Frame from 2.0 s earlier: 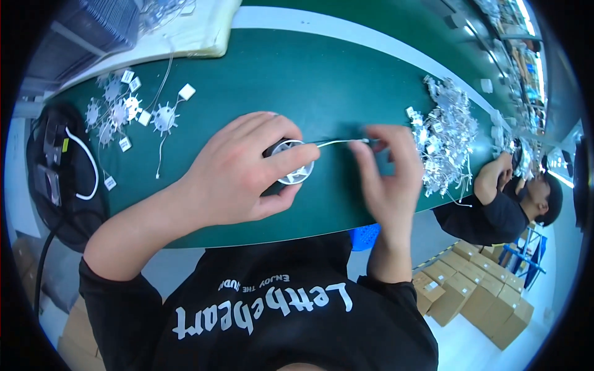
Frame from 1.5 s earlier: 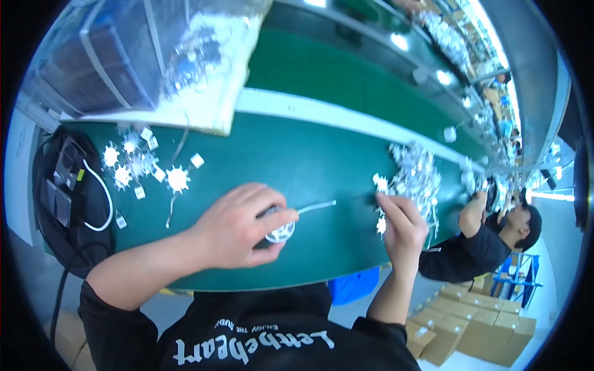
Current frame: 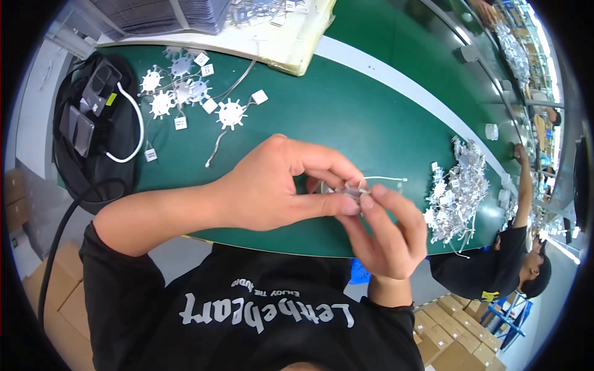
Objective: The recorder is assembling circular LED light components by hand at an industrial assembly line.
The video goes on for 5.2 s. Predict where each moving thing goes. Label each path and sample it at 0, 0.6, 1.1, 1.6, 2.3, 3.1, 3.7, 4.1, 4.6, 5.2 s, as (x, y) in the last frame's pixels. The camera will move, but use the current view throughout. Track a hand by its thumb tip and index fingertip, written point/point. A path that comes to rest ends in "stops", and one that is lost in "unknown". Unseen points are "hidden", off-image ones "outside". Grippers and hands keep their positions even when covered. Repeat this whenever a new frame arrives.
round white plastic housing with wire: (329, 189) (345, 184) (341, 190) (346, 186) (347, 178) (444, 9) outside outside hidden hidden
round white plastic housing with wire: hidden hidden hidden hidden hidden outside outside outside (341, 170) (337, 180)
star-shaped LED board with wires: (354, 194) (347, 184) (344, 192) (348, 187) (348, 179) (444, 8) hidden hidden hidden hidden
left hand: (348, 210)/(360, 182) (333, 199)/(354, 165) (337, 204)/(343, 175) (337, 202)/(344, 175) (334, 200)/(345, 169) (335, 143)/(340, 112) (342, 174)/(349, 160) (342, 178)/(345, 168) (341, 190)/(360, 131) (327, 192)/(354, 150)
right hand: (342, 210)/(367, 194) (342, 204)/(358, 180) (345, 213)/(357, 185) (349, 210)/(356, 186) (369, 192)/(368, 183) (460, 19)/(449, 11) outside outside (340, 193)/(350, 139) (348, 207)/(348, 205)

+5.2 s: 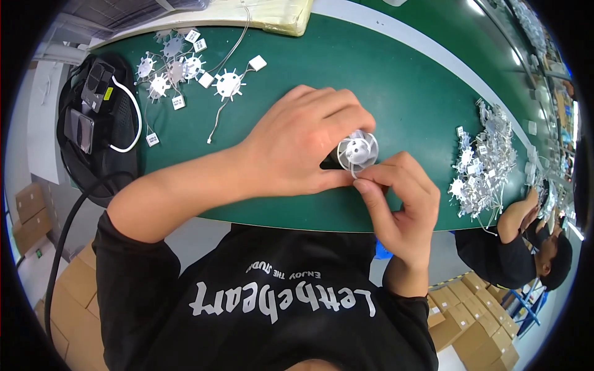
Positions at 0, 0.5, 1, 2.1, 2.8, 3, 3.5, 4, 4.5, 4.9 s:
round white plastic housing with wire: (356, 151) (346, 151) (339, 148) (349, 149) (357, 143) (358, 146) (356, 148) (355, 148) (371, 108) outside
star-shaped LED board with wires: hidden hidden (499, 127) (371, 117) (366, 144) (364, 147) (363, 150) (359, 150) (367, 132) outside
left hand: (345, 163)/(371, 114) (343, 168)/(372, 135) (332, 164)/(368, 147) (361, 130)/(370, 103) (352, 162)/(377, 106) (350, 170)/(362, 126) (349, 171)/(356, 135) (349, 170)/(360, 130) (369, 157)/(375, 100) (346, 105)/(350, 72)
right hand: (367, 179)/(367, 177) (402, 133)/(405, 128) (508, 131)/(509, 120) (391, 128)/(391, 113) (372, 169)/(378, 139) (372, 167)/(378, 136) (361, 175)/(369, 145) (382, 162)/(382, 155) (381, 150)/(376, 103) outside

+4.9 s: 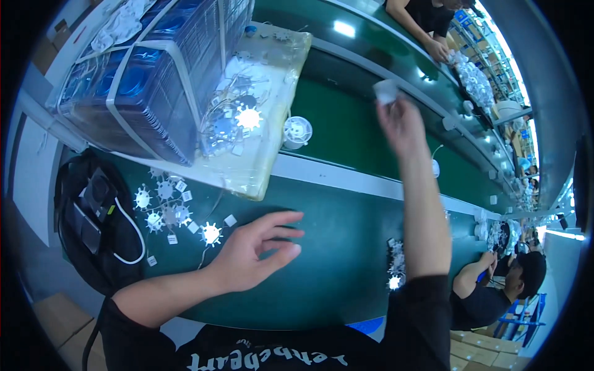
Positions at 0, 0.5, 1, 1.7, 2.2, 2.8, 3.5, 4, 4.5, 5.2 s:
round white plastic housing with wire: (386, 92) (391, 40) hidden hidden hidden hidden hidden hidden hidden hidden
round white plastic housing with wire: (296, 132) (296, 132) (312, 134) (300, 278) (301, 277) (297, 272) (294, 269) (294, 268) (297, 269) (297, 278)
star-shaped LED board with wires: hidden hidden hidden hidden hidden hidden hidden (421, 273) (434, 261) (304, 251)
left hand: (292, 248)/(296, 219) (300, 273)/(306, 263) (302, 269)/(304, 261) (289, 280)/(324, 245) (288, 285)/(315, 266) (287, 280)/(311, 259) (284, 278)/(309, 258) (284, 278)/(309, 257) (287, 281)/(312, 258) (301, 267)/(309, 229)
right hand: (397, 96)/(388, 93) (311, 105)/(312, 93) (304, 154)/(315, 121) (294, 292)/(289, 278) (300, 297)/(293, 294) (410, 252)/(418, 239) (419, 280)/(430, 268) (416, 277)/(426, 264) (437, 263)/(444, 250) (319, 262)/(322, 253)

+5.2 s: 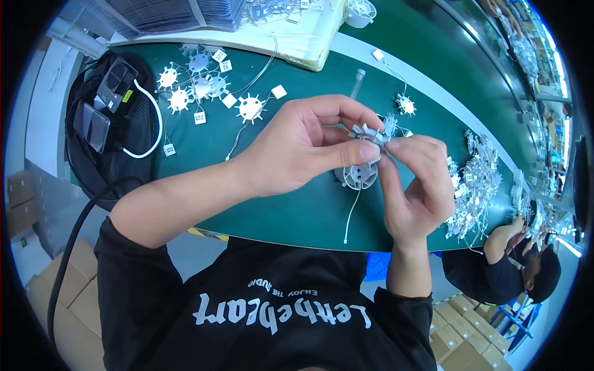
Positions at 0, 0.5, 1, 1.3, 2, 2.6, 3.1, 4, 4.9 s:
round white plastic housing with wire: (357, 173) (357, 173) (357, 173) (389, 211) (376, 199) (377, 198) (373, 200) (381, 191) outside
star-shaped LED board with wires: (369, 137) (360, 197) (379, 200) (425, 216) (380, 201) (379, 200) (375, 206) (376, 197) outside
left hand: (367, 155)/(376, 113) (349, 224)/(385, 127) (356, 212)/(392, 135) (368, 219)/(417, 186) (363, 215)/(382, 183) (363, 215)/(376, 187) (364, 218)/(379, 192) (361, 213)/(376, 187) (367, 203)/(382, 180)
right hand: (385, 157)/(394, 139) (337, 235)/(352, 200) (377, 221)/(395, 202) (406, 226)/(438, 209) (367, 214)/(392, 195) (371, 218)/(389, 196) (373, 219)/(386, 200) (383, 209)/(387, 206) outside

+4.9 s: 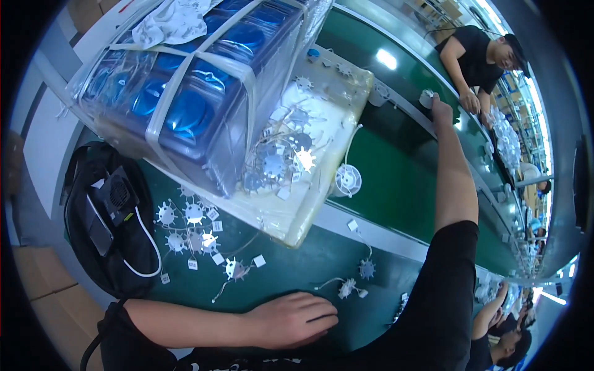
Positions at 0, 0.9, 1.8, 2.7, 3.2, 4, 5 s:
round white plastic housing with wire: (379, 94) (389, 153) (329, 323) (331, 323) (333, 336) (333, 336) (328, 332)
star-shaped LED board with wires: (347, 288) (347, 288) (347, 288) (347, 288) (345, 294) (340, 303) (334, 327)
left hand: (322, 333)/(336, 318) (317, 327)/(333, 322) (317, 339)/(350, 315) (318, 336)/(339, 319) (317, 353)/(329, 346) (333, 336)/(346, 320) (321, 342)/(332, 323)
right hand: (427, 92)/(438, 97) (387, 173)/(390, 143) (340, 338)/(346, 330) (346, 328)/(351, 328) (327, 271)/(331, 262) (369, 341)/(385, 328) (325, 340)/(342, 328)

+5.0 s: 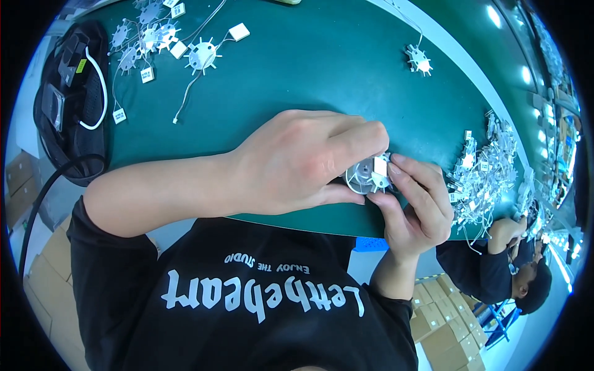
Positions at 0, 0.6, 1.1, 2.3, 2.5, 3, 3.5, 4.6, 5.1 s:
round white plastic housing with wire: (365, 174) (365, 177) (365, 177) (359, 169) (362, 165) outside hidden hidden hidden
star-shaped LED board with wires: (373, 173) (359, 183) (367, 179) (359, 169) (360, 165) outside hidden hidden hidden
left hand: (354, 195)/(372, 155) (349, 192)/(366, 163) (353, 195)/(369, 160) (350, 193)/(355, 162) (353, 191)/(370, 156) (355, 197)/(395, 124) (355, 192)/(381, 162) (347, 164)/(380, 124) (353, 171)/(383, 126)
right hand: (360, 193)/(388, 166) (349, 204)/(375, 177) (355, 198)/(381, 173) (371, 197)/(382, 182) (382, 195)/(396, 176) outside unknown

